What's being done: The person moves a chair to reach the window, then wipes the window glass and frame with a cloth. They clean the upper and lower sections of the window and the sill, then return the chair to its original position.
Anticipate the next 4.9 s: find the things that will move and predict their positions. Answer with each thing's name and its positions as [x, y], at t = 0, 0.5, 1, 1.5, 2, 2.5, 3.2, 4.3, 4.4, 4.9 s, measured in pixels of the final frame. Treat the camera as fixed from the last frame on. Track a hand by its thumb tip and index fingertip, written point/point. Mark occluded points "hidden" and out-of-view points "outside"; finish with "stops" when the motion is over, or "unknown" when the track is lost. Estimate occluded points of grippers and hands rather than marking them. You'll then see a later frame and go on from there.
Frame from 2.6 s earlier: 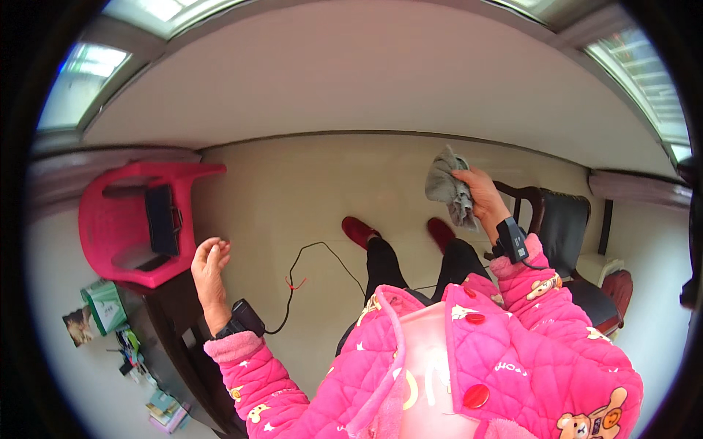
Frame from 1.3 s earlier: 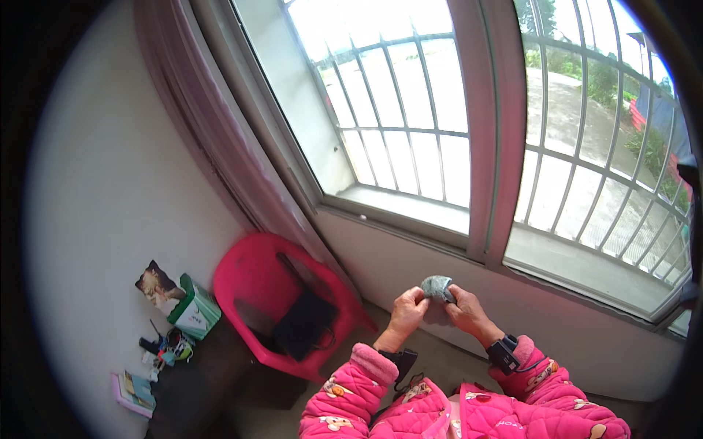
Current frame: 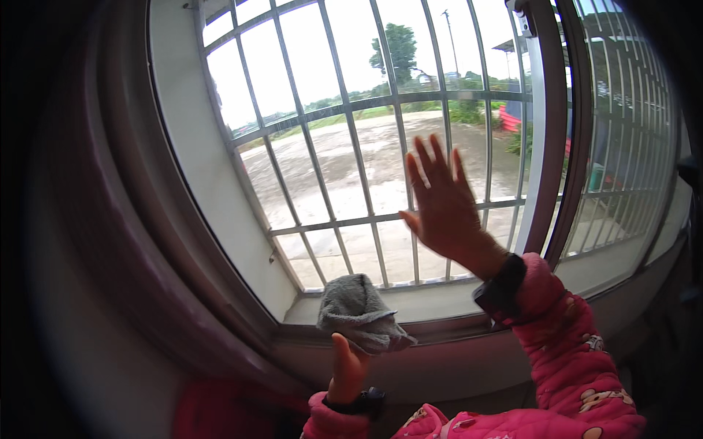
gray cleaning cloth: [357, 312] [363, 218] [367, 95] [431, 198] [456, 124] [403, 272] [391, 272] [286, 269] stops
left hand: [333, 335]/[352, 302] [422, 242]/[399, 191] [419, 91]/[403, 45] [416, 182]/[447, 156] [503, 129]/[509, 90] [428, 274]/[442, 258] [421, 276]/[427, 250] [309, 264]/[282, 242] [312, 266]/[283, 243] [307, 262]/[275, 237]
right hand: [402, 213]/[411, 157] [432, 304]/[429, 282] [441, 318]/[439, 312] [455, 331]/[452, 327] [464, 328]/[461, 322] [550, 283]/[509, 266] [515, 301]/[483, 241] [308, 219]/[300, 154] [331, 260]/[312, 207] [427, 316]/[376, 330]

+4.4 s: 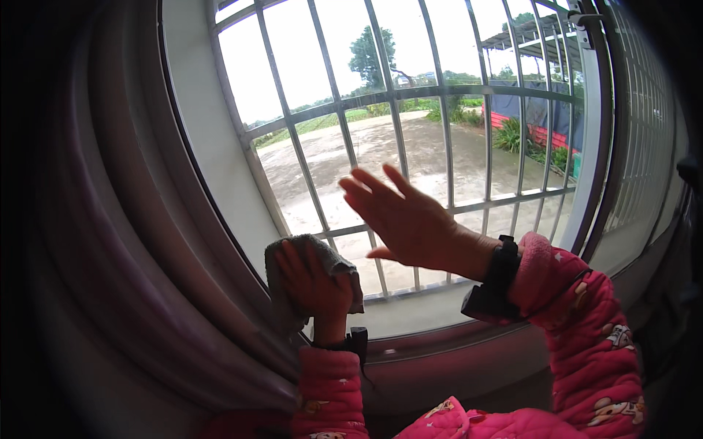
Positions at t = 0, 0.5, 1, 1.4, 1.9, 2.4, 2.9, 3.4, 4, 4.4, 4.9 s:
gray cleaning cloth: [311, 277] [316, 272] [317, 269] [310, 271] [233, 74] [220, 216] [324, 339] [394, 334] [471, 275] [378, 311] [529, 126]
left hand: [343, 265]/[305, 240] [338, 260]/[297, 231] [332, 251]/[282, 227] [333, 252]/[280, 217] [289, 48]/[269, 5] [236, 186]/[201, 156] [326, 333]/[292, 330] [396, 322]/[372, 320] [473, 275]/[473, 256] [372, 278]/[356, 277] [555, 136]/[549, 95]
right hand: [369, 255]/[349, 191] [475, 310]/[422, 333] [474, 326]/[435, 339] [470, 331]/[471, 352] [431, 343]/[429, 356] [429, 366]/[429, 377] [482, 369]/[482, 380] [495, 344]/[496, 356] [567, 313]/[566, 326] [561, 303]/[558, 315] [552, 301]/[548, 314]

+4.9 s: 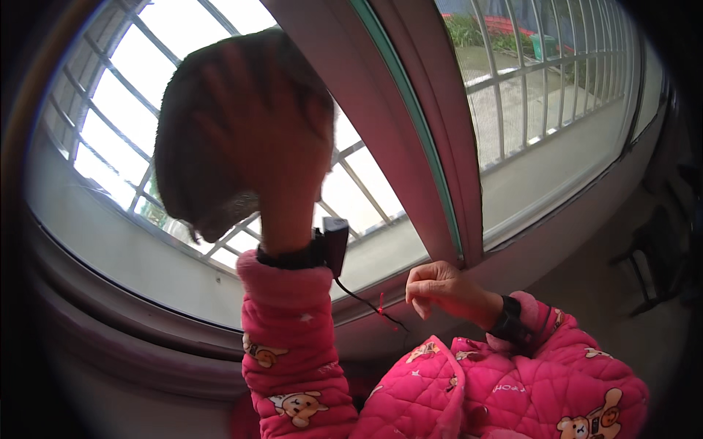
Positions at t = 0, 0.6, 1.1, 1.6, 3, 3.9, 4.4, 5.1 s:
gray cleaning cloth: [242, 126] [358, 239] [262, 158] [99, 80] [102, 265] [225, 338] [264, 348] [300, 332]
left hand: [315, 91]/[270, 51] [394, 217]/[378, 196] [349, 155]/[334, 91] unknown
right hand: [412, 284]/[412, 299] [467, 260]/[464, 274] [462, 306]/[459, 314] [224, 224]/[224, 224] [236, 263]/[232, 256] [376, 346]/[371, 348] [347, 366]/[348, 363] [329, 362]/[332, 359]

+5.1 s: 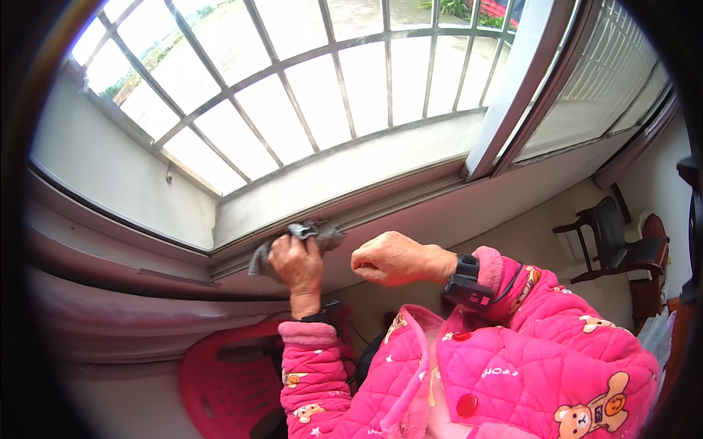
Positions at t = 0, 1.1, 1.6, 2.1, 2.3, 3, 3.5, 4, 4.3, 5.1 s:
gray cleaning cloth: [297, 243] [418, 198] [365, 227] [252, 270] [244, 265] [379, 200] [395, 204] [410, 203] [415, 210] [416, 234]
left hand: [310, 236]/[297, 235] [411, 214]/[407, 209] [341, 250]/[339, 253] [228, 287]/[225, 284] [226, 282]/[224, 287] [376, 223]/[373, 221] [370, 216]/[370, 207] [397, 205]/[397, 205] [408, 215]/[408, 211] [422, 258]/[409, 238]
right hand: [361, 272]/[361, 268] [427, 204]/[427, 201] [359, 256]/[345, 233] [242, 300]/[230, 276] [240, 297]/[235, 286] [395, 221]/[391, 218] [415, 199]/[414, 198] [427, 194]/[429, 195] [434, 202]/[432, 200] [446, 252]/[430, 229]

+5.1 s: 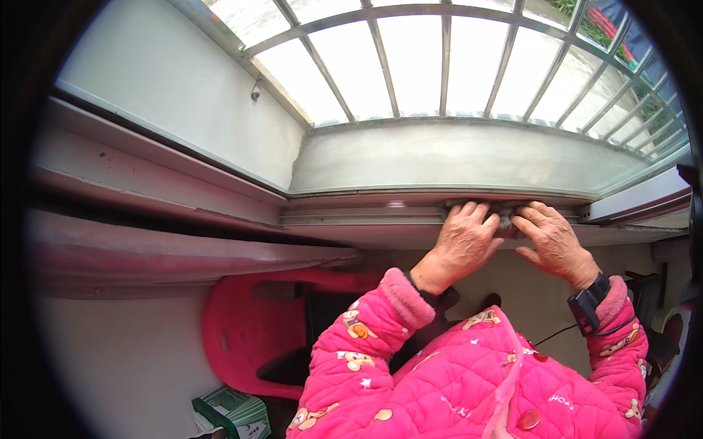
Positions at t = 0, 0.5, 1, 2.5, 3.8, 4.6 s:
gray cleaning cloth: [501, 219] [499, 204] [526, 208] [310, 229] [330, 200] [508, 195]
left hand: [497, 244]/[493, 221] [506, 233]/[489, 203] [523, 240]/[519, 215] [332, 258]/[328, 252] [305, 236]/[296, 219] [447, 221]/[449, 211]
right hand: [521, 248]/[517, 220] [515, 227]/[526, 210] [533, 227]/[542, 219] [320, 237]/[311, 218] [303, 230]/[305, 224] [521, 216]/[532, 205]

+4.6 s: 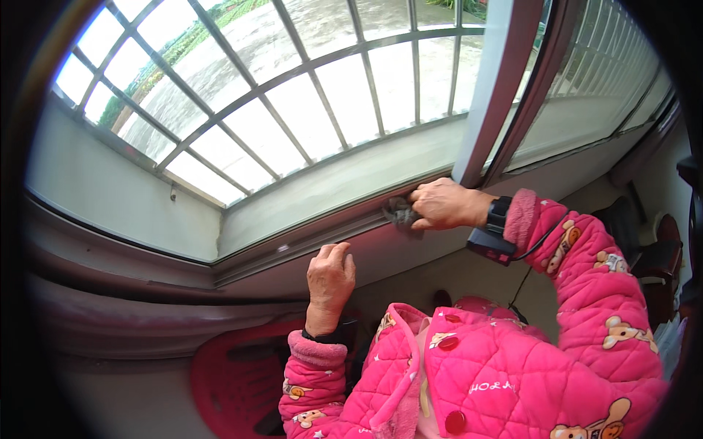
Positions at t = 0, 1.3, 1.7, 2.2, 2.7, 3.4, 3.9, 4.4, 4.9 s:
gray cleaning cloth: [403, 213] [415, 204] [423, 217] [446, 221] [440, 222] [481, 182] [447, 216] [429, 209] [423, 224]
left hand: [348, 255]/[348, 247] [401, 202]/[404, 192] [404, 223]/[408, 214] [434, 235]/[436, 226] [420, 227]/[425, 218] [408, 216]/[411, 212] [411, 208]/[411, 204] [404, 209]/[400, 191] [406, 228]/[409, 219]
right hand: [420, 227]/[432, 212] [424, 199]/[426, 197] [443, 224]/[447, 213] [463, 227]/[470, 218] [456, 215]/[456, 210] [504, 176]/[500, 161] [479, 185]/[452, 183] [458, 193]/[457, 185] [440, 212]/[442, 210]

